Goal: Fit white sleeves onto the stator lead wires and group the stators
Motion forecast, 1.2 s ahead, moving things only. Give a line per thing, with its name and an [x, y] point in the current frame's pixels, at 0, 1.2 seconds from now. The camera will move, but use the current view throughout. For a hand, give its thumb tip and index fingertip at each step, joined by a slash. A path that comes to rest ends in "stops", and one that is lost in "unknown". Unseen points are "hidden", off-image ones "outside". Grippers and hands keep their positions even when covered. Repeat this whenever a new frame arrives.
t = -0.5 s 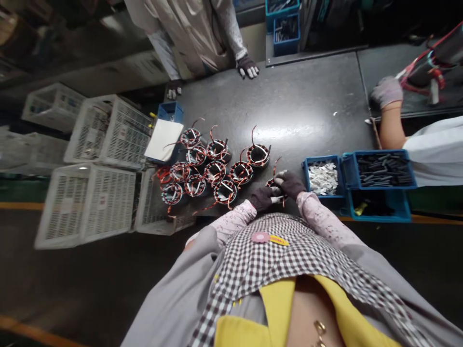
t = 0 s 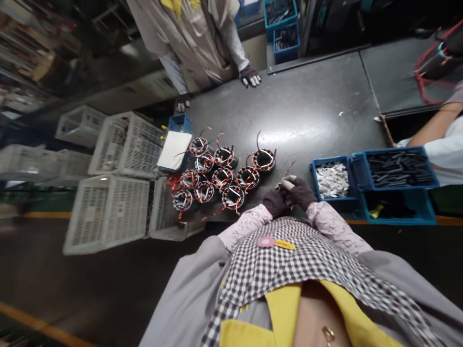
right hand: [278, 180]/[280, 181] [287, 191]/[287, 190]

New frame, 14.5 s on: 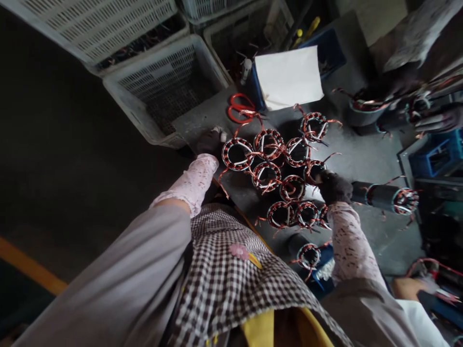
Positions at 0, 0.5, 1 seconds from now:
right hand: [317, 176]/[321, 177] [298, 156]/[302, 156] [297, 155]/[301, 158]

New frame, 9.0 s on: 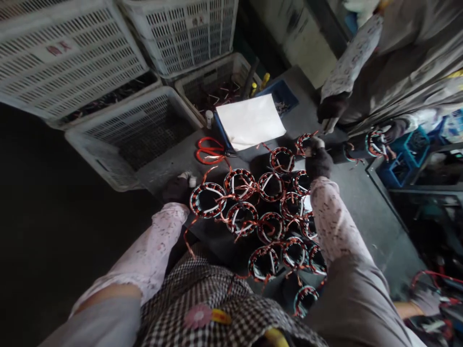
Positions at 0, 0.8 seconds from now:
wound stator with red leads: [307, 147] [283, 163]
right hand: [308, 149]/[311, 140] [274, 158]/[277, 154]

